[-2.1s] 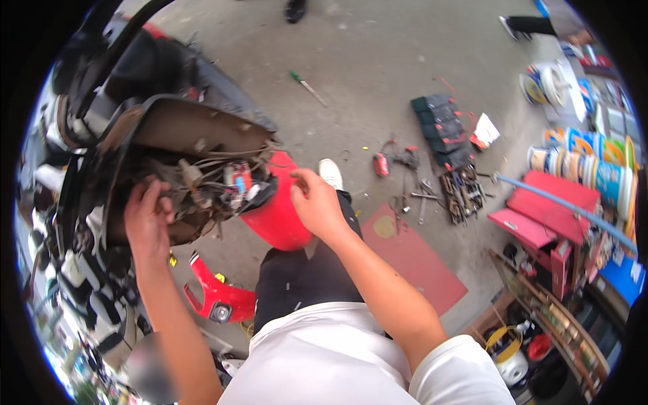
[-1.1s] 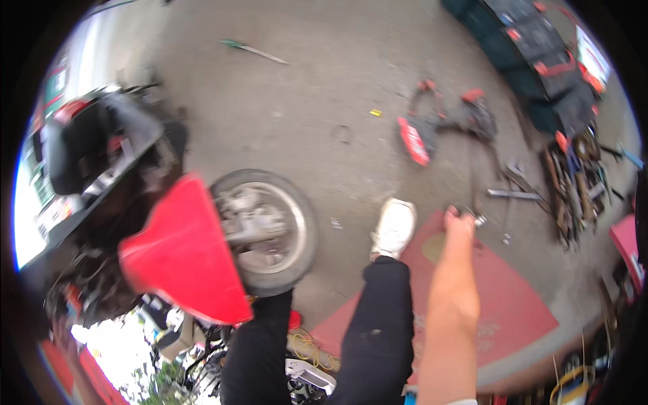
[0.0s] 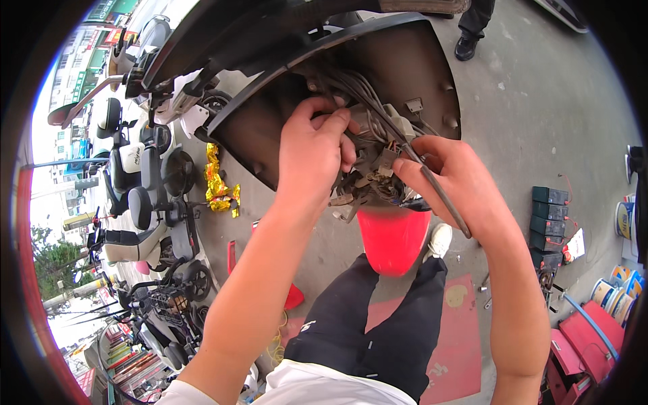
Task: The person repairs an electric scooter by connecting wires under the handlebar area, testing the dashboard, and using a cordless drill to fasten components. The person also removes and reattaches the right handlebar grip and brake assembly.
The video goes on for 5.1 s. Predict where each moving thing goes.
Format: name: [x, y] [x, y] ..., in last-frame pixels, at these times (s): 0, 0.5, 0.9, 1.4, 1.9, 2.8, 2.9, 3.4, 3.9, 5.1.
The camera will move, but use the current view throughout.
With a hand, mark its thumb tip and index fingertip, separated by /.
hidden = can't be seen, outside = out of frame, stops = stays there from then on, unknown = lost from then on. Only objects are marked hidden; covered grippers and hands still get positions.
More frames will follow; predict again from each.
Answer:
long metal scissors: [415, 159] [416, 144] [409, 138] [414, 131] [431, 164] [481, 295] [477, 290] [470, 282] hidden [510, 246]
scooter wiring bundle with connectors: [373, 157] [366, 154] [365, 153] [366, 154] [377, 155] [388, 149] [387, 151] [388, 152] [404, 149] [379, 167]
left hand: [346, 111]/[344, 106] [330, 116]/[317, 104] [332, 115]/[319, 103] [332, 116]/[318, 103] [330, 120]/[319, 109] [314, 108]/[317, 107] [316, 103]/[318, 103] [314, 108]/[320, 111] [338, 142]/[352, 147] [385, 187]/[383, 176]
right hand: [404, 168]/[415, 168] [412, 161]/[416, 167] [420, 162]/[418, 164] [419, 147]/[426, 153] [462, 199]/[452, 187] [474, 301]/[474, 307] [470, 298]/[470, 304] [464, 291]/[469, 296] [474, 255]/[477, 247] [402, 179]/[395, 161]

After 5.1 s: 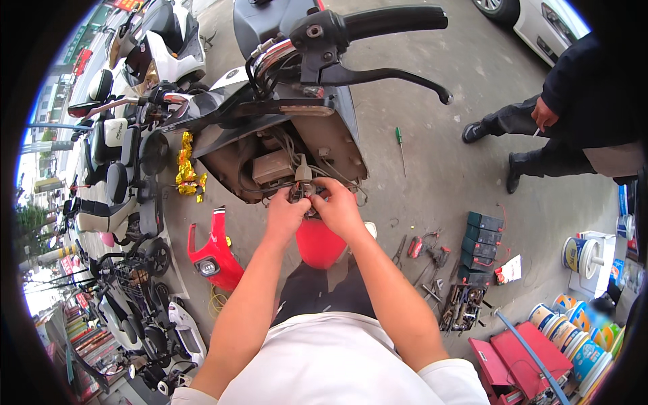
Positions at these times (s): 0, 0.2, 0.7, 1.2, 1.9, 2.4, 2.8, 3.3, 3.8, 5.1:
scooter wiring bundle with connectors: [306, 186] [298, 187] [312, 187] [320, 196] [314, 198] [315, 197] [318, 192] [319, 208] hidden [320, 208]
left hand: [307, 200]/[308, 192] [305, 202]/[304, 195] [315, 193]/[307, 185] [316, 218]/[306, 206] [308, 206]/[323, 201] [318, 206]/[327, 202] [325, 202]/[333, 197] [319, 219]/[331, 209] [328, 230]/[336, 224] [322, 211]/[326, 205]
right hand: [320, 196]/[318, 183] [309, 190]/[308, 180] [321, 189]/[327, 186] [343, 212]/[347, 216] [338, 216]/[340, 216] [339, 203]/[342, 207] [349, 207]/[343, 214] [334, 220]/[334, 224] [331, 230]/[332, 234] [333, 215]/[338, 222]

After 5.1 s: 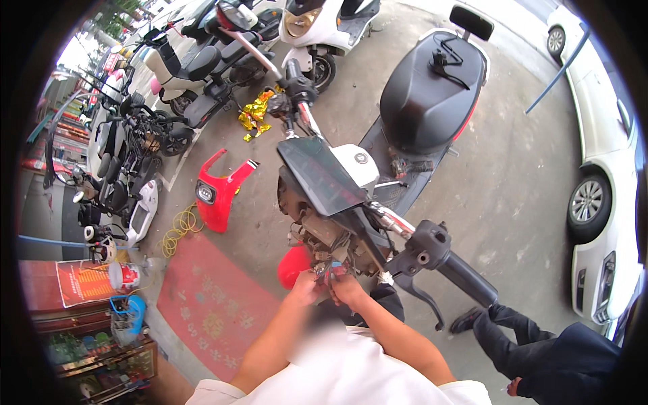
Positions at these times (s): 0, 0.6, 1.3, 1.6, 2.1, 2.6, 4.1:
scooter wiring bundle with connectors: [326, 265] [335, 255] [341, 253] [339, 253] [347, 255] [341, 256] [344, 252]
left hand: [325, 268]/[331, 266] [330, 267]/[334, 263] [328, 265]/[331, 267] [327, 263]/[326, 268] [329, 267]/[333, 268] [318, 264]/[320, 262] [338, 249]/[336, 244]
right hand: [329, 278]/[328, 285] [349, 277]/[349, 281] [331, 273]/[334, 274] [329, 272]/[331, 278] [358, 281]/[366, 271] [371, 275]/[369, 273] [351, 261]/[358, 266]

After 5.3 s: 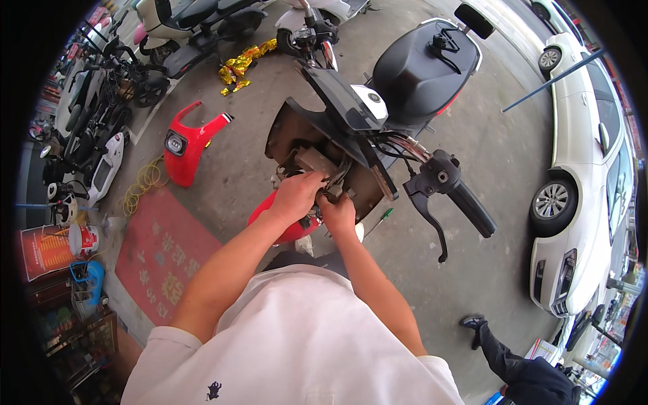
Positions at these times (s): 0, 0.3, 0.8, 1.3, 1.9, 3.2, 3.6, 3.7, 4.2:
black brake lever and switch assembly with cable: [440, 44] [440, 44] [440, 44] [440, 44] [440, 44] [439, 53] [462, 197] [456, 212] [377, 333]
left hand: [322, 184]/[325, 175] [333, 195]/[333, 185] [316, 181]/[313, 182] [281, 134]/[287, 141] [248, 206]/[244, 211] [234, 307]/[236, 312] [335, 236]/[330, 239] [344, 243]/[338, 246] [376, 262]/[374, 274]
right hand: [320, 194]/[333, 197] [326, 196]/[337, 197] [331, 199]/[343, 193] [331, 200]/[340, 189] [389, 246]/[390, 244] [436, 79]/[438, 83] [452, 228]/[445, 235] [446, 242]/[439, 249] [333, 357]/[330, 354]

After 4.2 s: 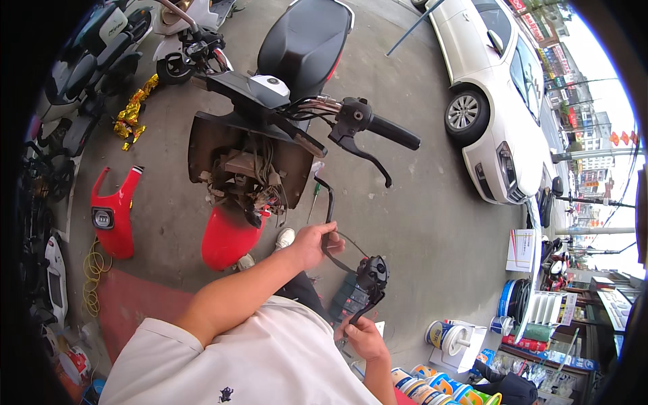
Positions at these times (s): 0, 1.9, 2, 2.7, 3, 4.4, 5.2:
black brake lever and switch assembly with cable: [372, 275] [272, 232] [262, 233] [251, 218] [254, 218] [253, 222] [265, 222]
left hand: [334, 222]/[337, 233] [251, 213]/[259, 215] [250, 213]/[259, 217] [250, 207]/[258, 217] [252, 206]/[255, 215] [255, 214]/[262, 220] [253, 220]/[255, 223]
right hand: [347, 326]/[343, 325] [277, 226]/[275, 228] [272, 226]/[271, 228] [266, 217]/[265, 224] [253, 215]/[258, 221] [260, 227]/[264, 231] [252, 234]/[258, 237]

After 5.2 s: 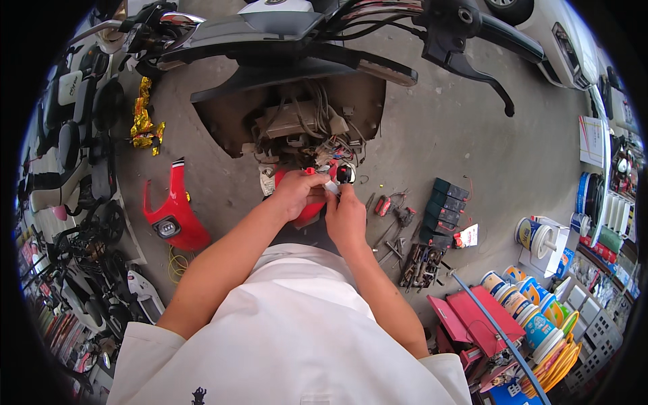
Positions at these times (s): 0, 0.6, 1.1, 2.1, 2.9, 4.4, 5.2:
scooter wiring bundle with connectors: [324, 162] [322, 159] [321, 158] [325, 144] stops
black brake lever and switch assembly with cable: [343, 177] [340, 180] [333, 180] [380, 253] [364, 258] [251, 232] [216, 215]
left hand: [326, 175]/[328, 176] [316, 173]/[325, 175] [317, 174]/[325, 177] [382, 205]/[390, 231] [355, 276]/[376, 244] [276, 92]/[279, 85] [183, 228]/[242, 208]
right hand: [331, 192]/[338, 192] [321, 187]/[331, 186] [322, 182]/[330, 188] [381, 261]/[372, 243] [400, 258]/[390, 242] [275, 248]/[264, 221] [250, 227]/[239, 201]

